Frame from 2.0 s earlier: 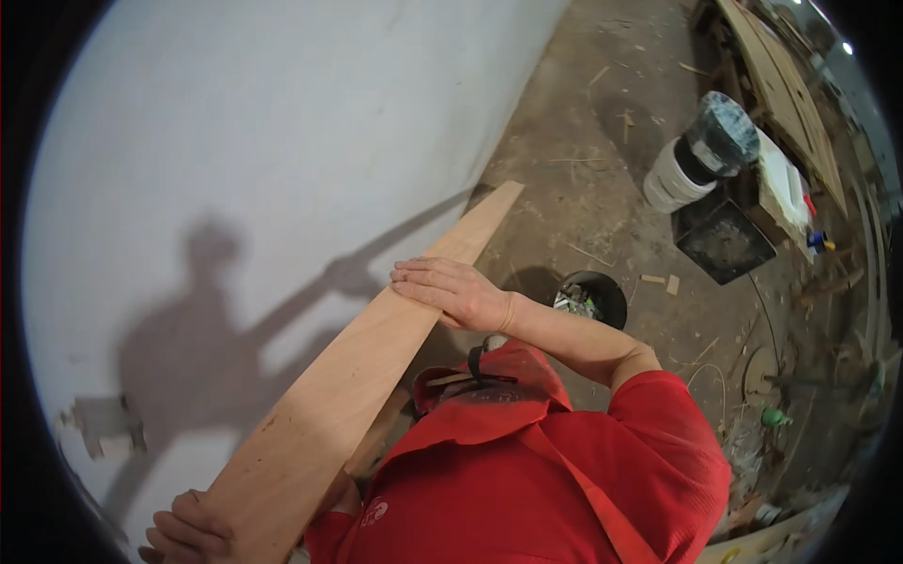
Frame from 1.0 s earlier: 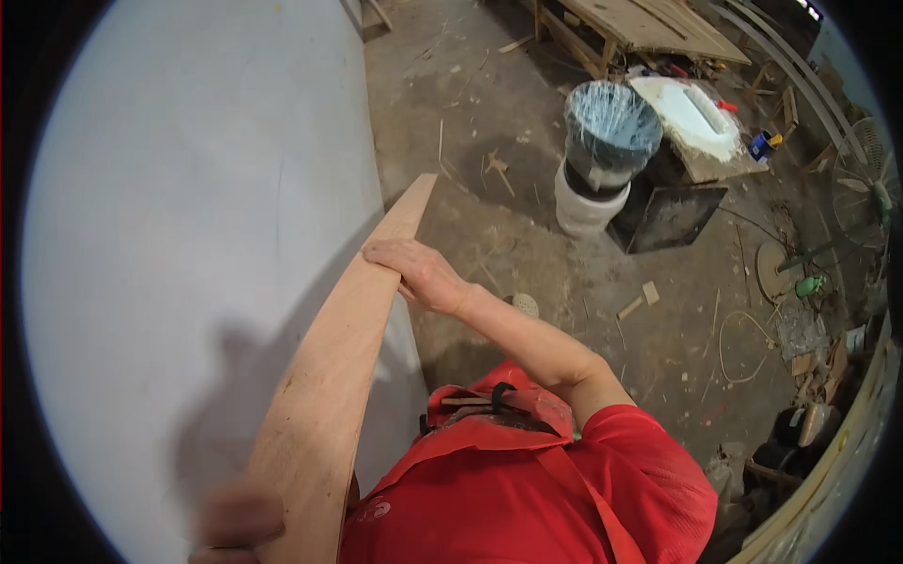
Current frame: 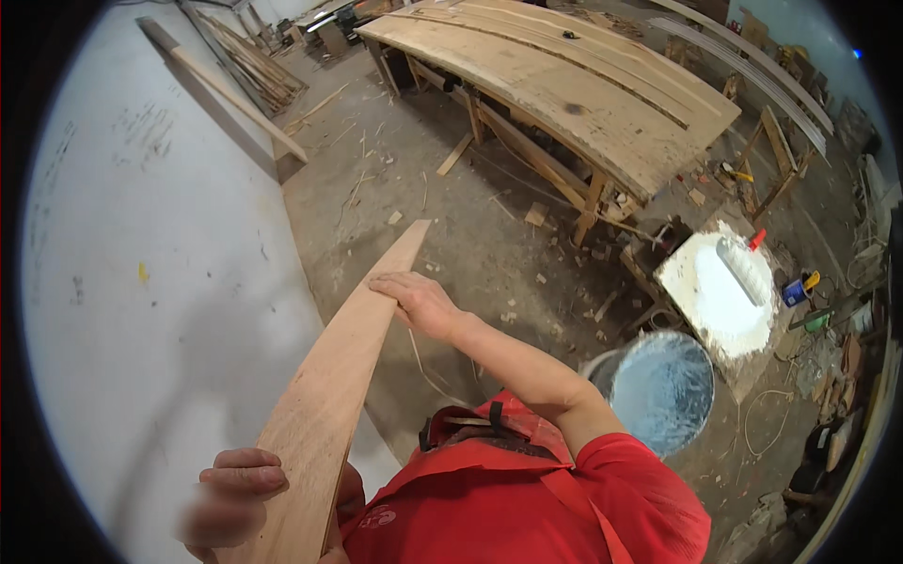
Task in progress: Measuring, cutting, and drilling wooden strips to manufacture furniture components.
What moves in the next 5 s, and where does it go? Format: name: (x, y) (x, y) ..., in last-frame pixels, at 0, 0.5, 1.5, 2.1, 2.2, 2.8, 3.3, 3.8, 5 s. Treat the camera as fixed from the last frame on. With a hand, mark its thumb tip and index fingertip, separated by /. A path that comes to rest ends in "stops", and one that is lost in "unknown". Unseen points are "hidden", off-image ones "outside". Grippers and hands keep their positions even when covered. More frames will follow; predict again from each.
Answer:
long plywood strip: (325, 395) (320, 262) (322, 89) (339, 63) (353, 53) (380, 66) (420, 54) (438, 55) (474, 84)
left hand: outside/(207, 537) (349, 117)/(261, 104) (298, 23)/(297, 16) (321, 0)/outside outside outside (389, 16)/(397, 18) (426, 43)/(435, 51) (463, 84)/(467, 84)
right hand: (393, 304)/(374, 285) (414, 162)/(399, 148) (397, 98)/(396, 82) (421, 90)/(424, 78) (432, 89)/(436, 79) (423, 80)/(428, 75) (452, 72)/(458, 70) (493, 77)/(500, 75) (472, 72)/(481, 74)

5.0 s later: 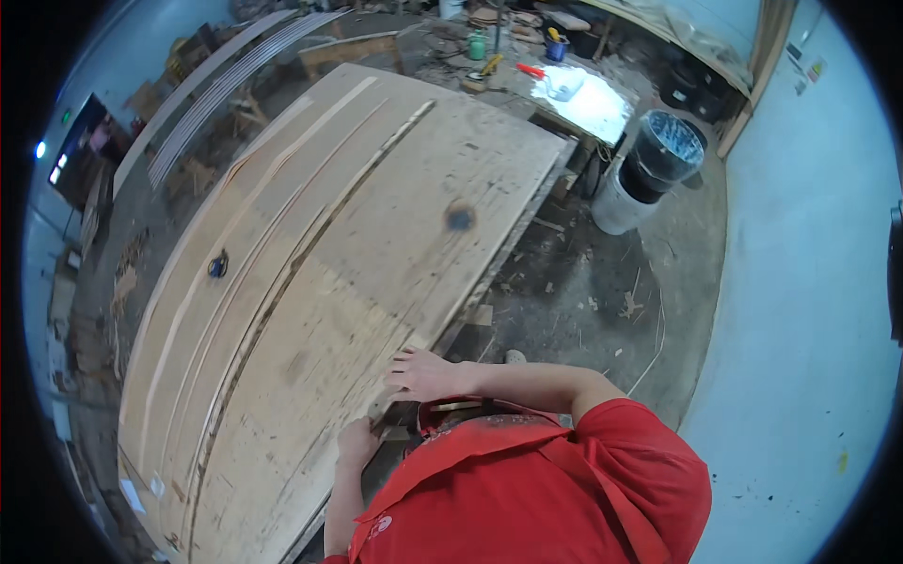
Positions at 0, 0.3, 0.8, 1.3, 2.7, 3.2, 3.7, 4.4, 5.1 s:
long plywood strip: (360, 416) (372, 401) (417, 321) (429, 319) (471, 271) (468, 285) outside stops
left hand: (382, 428)/(372, 425) (423, 357)/(405, 345) (481, 271)/(467, 274) (507, 247)/(497, 253) (520, 259)/(499, 253) (522, 247)/(488, 237) (545, 274)/(519, 282) (529, 425)/(532, 427) (464, 537)/(470, 539)
right hand: (399, 400)/(395, 384) (482, 324)/(481, 316) (553, 262)/(553, 261) (590, 201)/(589, 208) (545, 156)/(545, 156) (584, 157)/(584, 157) (599, 233)/(604, 233) (485, 347)/(487, 342) (393, 498)/(396, 489)

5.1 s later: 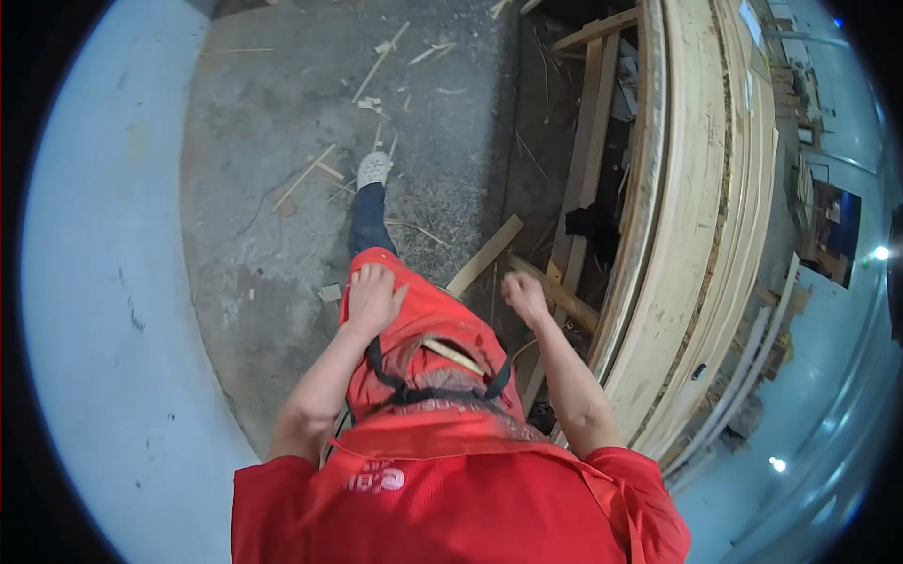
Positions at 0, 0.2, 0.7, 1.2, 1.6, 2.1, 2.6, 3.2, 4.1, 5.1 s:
long plywood strip: (666, 197) (666, 197) (666, 197) (666, 197) (666, 197) (666, 197) (666, 197) (666, 197) (666, 197) (545, 381)
grey and red cordless drill: hidden hidden hidden hidden (650, 85) (627, 86) (612, 79) (598, 103) (555, 444) (442, 541)
left hand: (401, 288)/(389, 280) (393, 229)/(383, 228) (439, 182)/(431, 183) (449, 163)/(448, 167) (444, 109)/(440, 113) (447, 104)/(442, 104) (448, 117)/(445, 118) (393, 138)/(382, 146) (533, 383)/(527, 375) (523, 487)/(540, 480)
right hand: (507, 278)/(503, 282) (519, 289)/(516, 296) (524, 235)/(520, 245) (597, 154)/(589, 155) (663, 102)/(657, 98) (659, 89)/(653, 83) (632, 83)/(623, 74) (584, 107)/(574, 99) (544, 455)/(548, 443) (447, 541)/(448, 540)

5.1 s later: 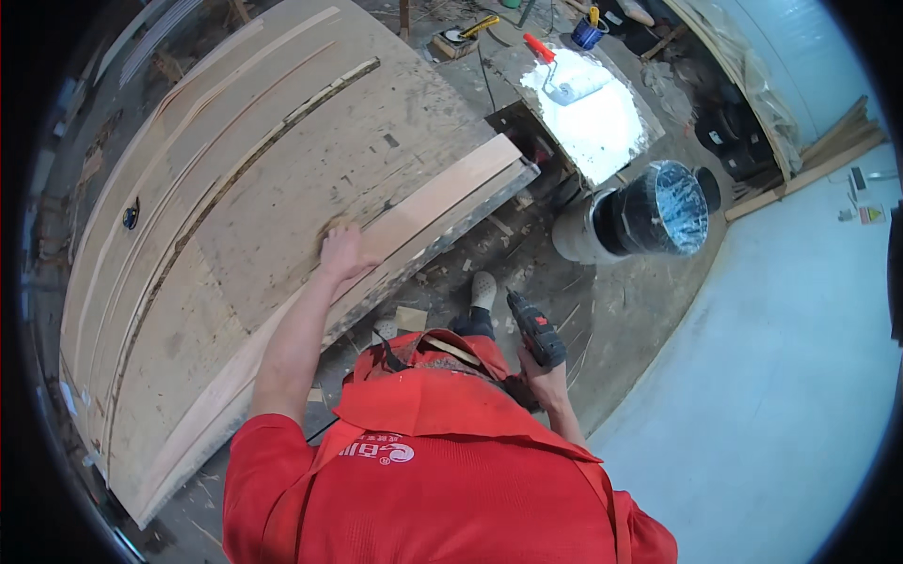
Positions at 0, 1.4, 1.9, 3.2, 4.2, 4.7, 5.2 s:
long plywood strip: (275, 331) (297, 381) (297, 391) (326, 390) (321, 373) (333, 376) (340, 376)
grey and red cordless drill: (536, 338) (502, 112) (500, 112) (483, 121) (484, 116) (478, 126) (471, 128)
left hand: (375, 258)/(353, 233) (394, 282)/(382, 279) (400, 274)/(389, 272) (441, 276)/(416, 266) (438, 274)/(412, 257) (439, 276)/(417, 266) (439, 276)/(419, 266)
right hand: (522, 348)/(525, 339) (506, 125)/(523, 118) (505, 121)/(519, 118) (494, 124)/(495, 124) (494, 120)/(498, 117) (491, 128)/(494, 125) (485, 129)/(489, 123)

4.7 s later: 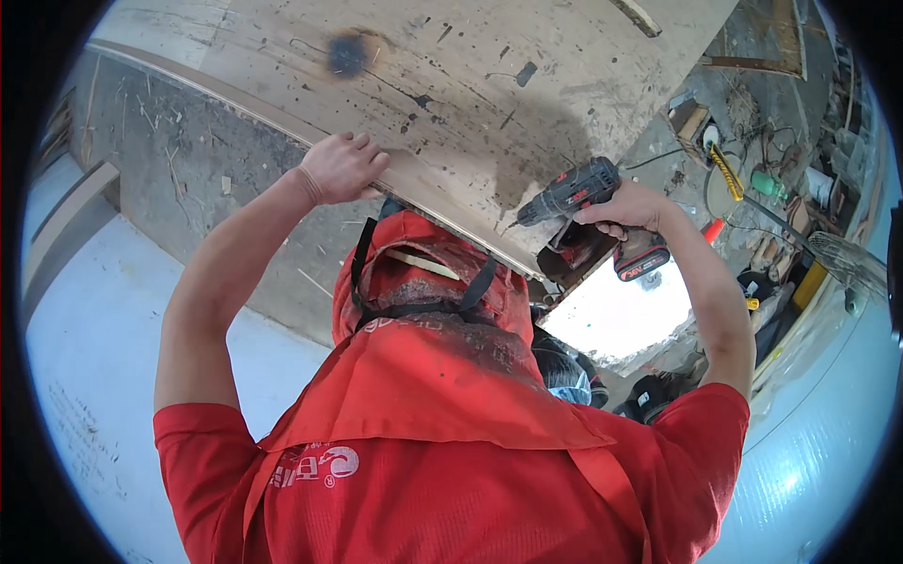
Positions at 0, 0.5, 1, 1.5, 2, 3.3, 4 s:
long plywood strip: (254, 106) (258, 108) (261, 109) (264, 113) stops
grey and red cordless drill: (583, 195) (578, 185) (568, 178) (563, 174) (565, 176) stops
right hand: (578, 219)/(586, 217) (576, 210)/(588, 211) (573, 205)/(589, 204) (572, 203)/(590, 197) (573, 204)/(586, 197) stops

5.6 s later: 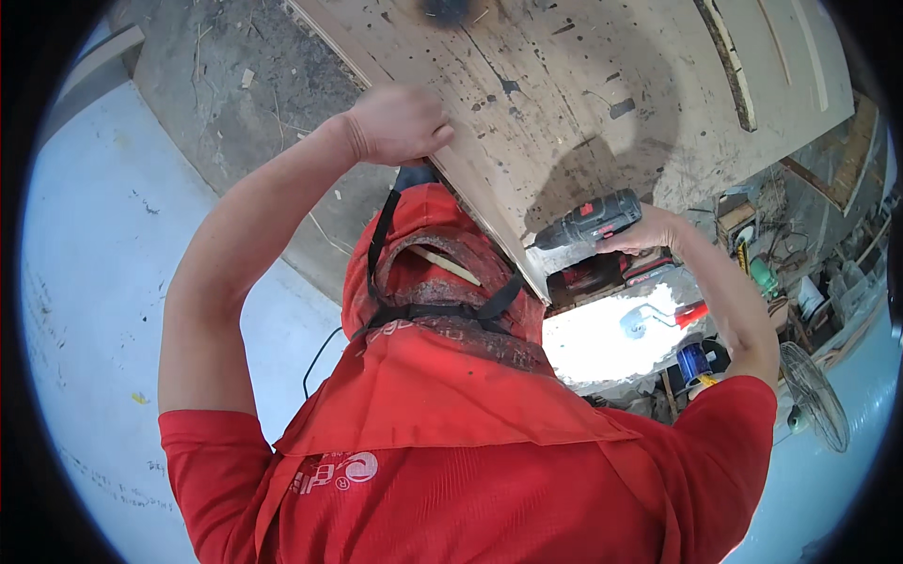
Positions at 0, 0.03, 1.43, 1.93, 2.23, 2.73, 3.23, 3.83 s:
long plywood strip: (346, 49) (345, 49) outside outside outside outside outside hidden
grey and red cordless drill: (598, 223) (599, 222) (553, 41) outside hidden hidden hidden hidden
left hand: (418, 158)/(429, 134) (418, 159)/(429, 133) (271, 108)/(267, 83) (161, 52)/(158, 52) (141, 58)/(141, 63) (139, 21)/(142, 22) unknown
right hand: (600, 248)/(611, 244) (600, 248)/(612, 243) (530, 68)/(548, 76) outside unknown

